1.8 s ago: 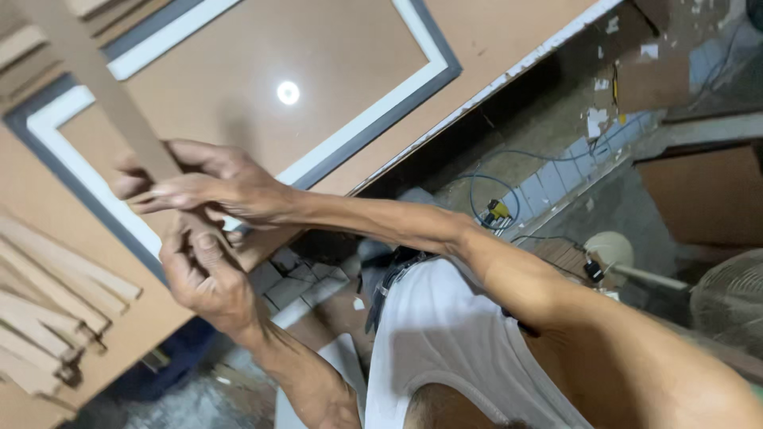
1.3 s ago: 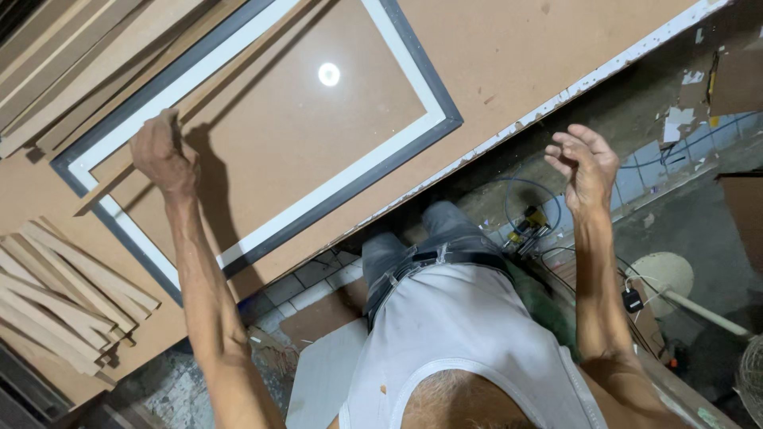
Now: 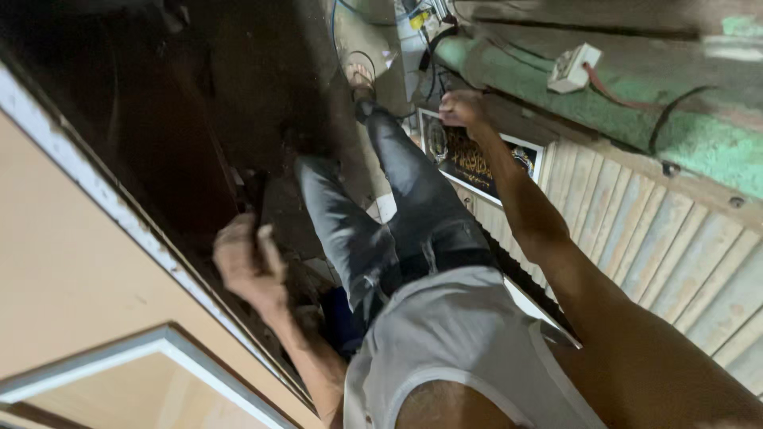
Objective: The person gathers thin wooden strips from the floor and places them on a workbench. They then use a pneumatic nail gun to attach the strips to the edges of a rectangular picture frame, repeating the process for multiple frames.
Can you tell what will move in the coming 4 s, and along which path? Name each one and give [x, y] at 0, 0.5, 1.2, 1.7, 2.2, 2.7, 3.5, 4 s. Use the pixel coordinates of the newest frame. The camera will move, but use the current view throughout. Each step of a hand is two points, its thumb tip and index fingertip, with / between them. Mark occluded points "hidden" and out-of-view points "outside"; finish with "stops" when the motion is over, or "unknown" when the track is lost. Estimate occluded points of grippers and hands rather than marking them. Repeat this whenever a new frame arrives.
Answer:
yellow pneumatic nail gun: [417, 14] [417, 14] [419, 103] outside outside [88, 341] [13, 276] [10, 246]
left hand: [262, 237]/[252, 226] [343, 118]/[331, 87] [339, 145]/[323, 127] [371, 93]/[380, 100] outside [186, 403]/[88, 403] [114, 421]/[104, 425] [111, 408]/[101, 420]
right hand: [434, 93]/[432, 89] [412, 32]/[416, 17] [417, 88]/[420, 71] [468, 61]/[478, 21] outside [95, 348]/[105, 338] [27, 274]/[1, 264] [16, 248]/[19, 237]

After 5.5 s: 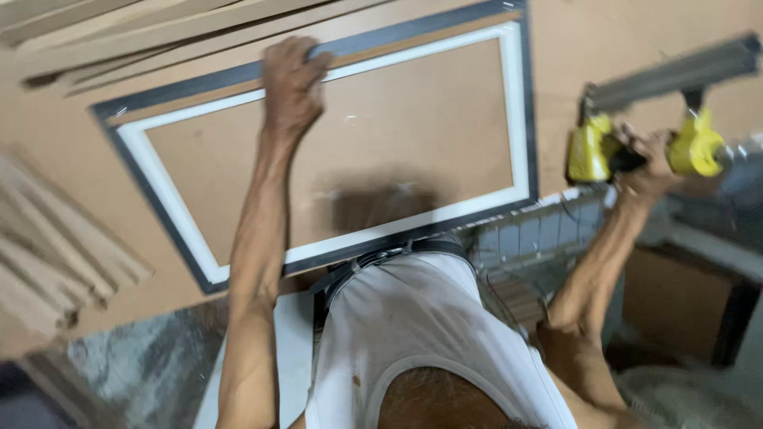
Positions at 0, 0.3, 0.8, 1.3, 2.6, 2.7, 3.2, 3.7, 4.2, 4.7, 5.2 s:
long wooden strip: [312, 66] [316, 61] [319, 42] [321, 53] [307, 49] [296, 53] [284, 67] [310, 47] [298, 52] [309, 40] [309, 40]
yellow pneumatic nail gun: [644, 125] [626, 118] [653, 114] [602, 105] [524, 73] [489, 80] [454, 78] [390, 98] [299, 116] [333, 130] [337, 99]
left hand: [318, 69]/[328, 61] [328, 55]/[329, 40] [396, 27]/[403, 12] [406, 38]/[409, 21] [413, 29]/[416, 14] [393, 32]/[398, 20] [356, 50]/[358, 41] [300, 45]/[311, 33] [244, 75]/[251, 72] [254, 84]/[263, 78] [130, 196]/[98, 201]
right hand: [648, 139]/[666, 133] [651, 118]/[677, 110] [646, 131]/[668, 121] [597, 130]/[606, 136] [520, 97]/[526, 104] [486, 105]/[494, 110] [453, 109]/[457, 103] [392, 125]/[396, 111] [303, 139]/[306, 146] [340, 154]/[351, 149] [348, 120]/[352, 106]

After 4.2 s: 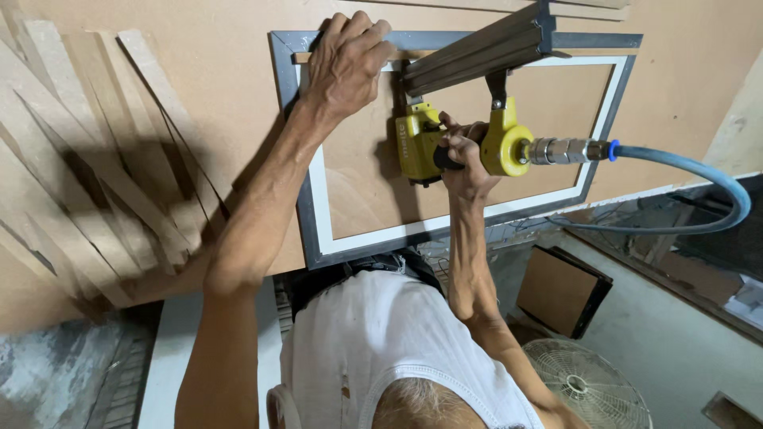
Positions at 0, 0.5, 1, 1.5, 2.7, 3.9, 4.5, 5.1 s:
black and white picture frame: [453, 143] [453, 143] [453, 143] [453, 143] [453, 143] [453, 143] [453, 143] [412, 154]
long wooden strip: [459, 55] [475, 49] stops
yellow pneumatic nail gun: [465, 117] [468, 132] [473, 104] [535, 116] [414, 54] [391, 77] [370, 153] [489, 136]
short wooden strip: hidden hidden [188, 137] [296, 168] [292, 133] [297, 124] [300, 146] [284, 145]
left hand: [375, 53]/[385, 53] [374, 63]/[387, 60] [209, 150]/[179, 150] [300, 172]/[290, 167] [290, 133]/[282, 126] [302, 131]/[289, 119] [302, 180]/[297, 175] [298, 192]/[287, 187]
right hand: [459, 137]/[465, 145] [469, 154]/[482, 153] [473, 124]/[484, 115] [532, 139]/[543, 134] [426, 76]/[434, 67] [409, 101]/[414, 91] [397, 173]/[401, 167] [497, 163]/[510, 156]

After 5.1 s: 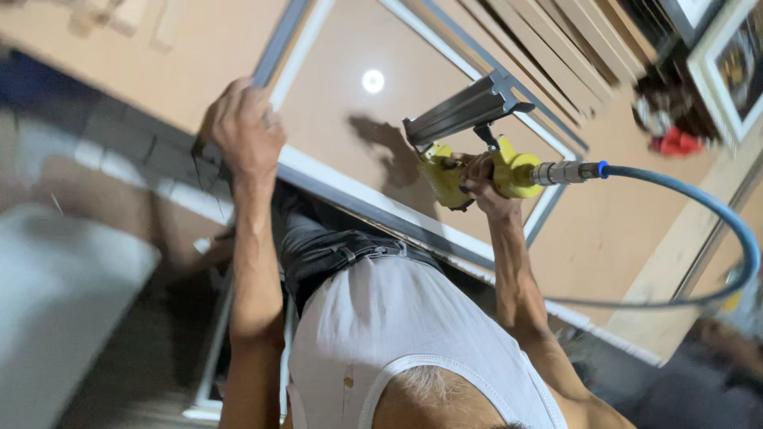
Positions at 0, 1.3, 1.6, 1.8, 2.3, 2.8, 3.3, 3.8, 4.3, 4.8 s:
black and white picture frame: [399, 125] hidden [430, 173] [385, 160] [400, 161] stops
long wooden strip: [489, 66] hidden [401, 255] [368, 244] [372, 252] stops
yellow pneumatic nail gun: [471, 149] [556, 280] [559, 285] [556, 286] [551, 297] [544, 296] [548, 297] [551, 271] [537, 225] [535, 225]
short wooden strip: [290, 50] hidden [553, 245] [510, 233] [525, 229] stops
long wooden strip: hidden hidden hidden hidden [467, 48] [450, 114] [449, 117] [448, 111] [440, 106] [439, 100]
right hand: [468, 179]/[481, 177] [548, 283]/[565, 282] [556, 291]/[567, 292] [556, 289]/[566, 292] [549, 295]/[565, 297] [535, 293]/[558, 311] [537, 296]/[557, 308] [545, 284]/[552, 286] [534, 227]/[536, 232] [531, 231]/[534, 234]

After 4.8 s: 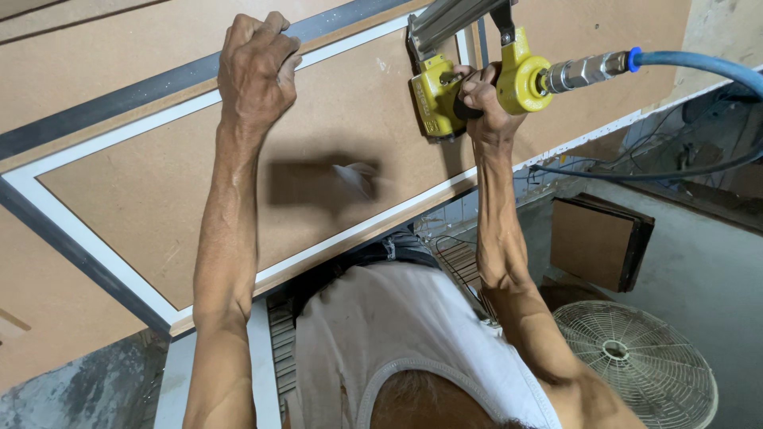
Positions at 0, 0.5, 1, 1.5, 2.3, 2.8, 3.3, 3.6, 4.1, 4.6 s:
yellow pneumatic nail gun: [475, 72] [386, 84] [385, 94] [250, 149] [311, 110] [260, 70] [248, 69] [254, 73] [247, 72] [171, 86]
long wooden strip: [215, 86] [206, 82] [217, 75] [197, 83] [186, 82] stops
short wooden strip: hidden hidden hidden hidden hidden hidden hidden [102, 208] [129, 222] [121, 213]
left hand: [294, 58]/[294, 49] [290, 46]/[293, 36] [290, 40]/[298, 34] [137, 118]/[129, 112] [61, 121]/[40, 106] unknown
right hand: [475, 84]/[482, 84] [385, 111]/[394, 108] [385, 120]/[391, 113] [258, 174]/[263, 175] [321, 126]/[323, 123] [271, 89]/[269, 69] [259, 84]/[256, 69] [266, 83]/[264, 76] [271, 87]/[272, 83] [212, 107]/[201, 95]

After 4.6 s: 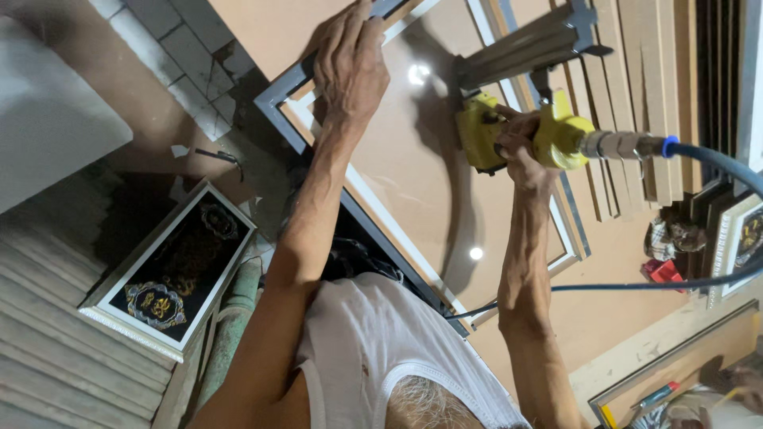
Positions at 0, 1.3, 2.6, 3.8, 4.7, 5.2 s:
black and white picture frame: [429, 149] [429, 149] [450, 155] hidden outside hidden
long wooden strip: [370, 212] [370, 212] [378, 224] outside hidden hidden
yellow pneumatic nail gun: [522, 107] [450, 109] [529, 307] hidden [531, 343] [531, 343]
short wooden strip: [548, 274] [548, 274] [555, 284] outside hidden hidden
long wooden strip: [531, 101] [531, 101] [529, 119] hidden hidden hidden
short wooden strip: [364, 42] [383, 39] outside hidden hidden hidden
black and white picture frame: [754, 97] [754, 97] [754, 97] [754, 97] [754, 97] outside
left hand: [372, 33]/[375, 20] [344, 67]/[345, 55] [302, 42]/[299, 5] unknown
right hand: [506, 135]/[522, 130] [439, 151]/[456, 149] [527, 334]/[530, 336] outside outside [751, 152]/outside

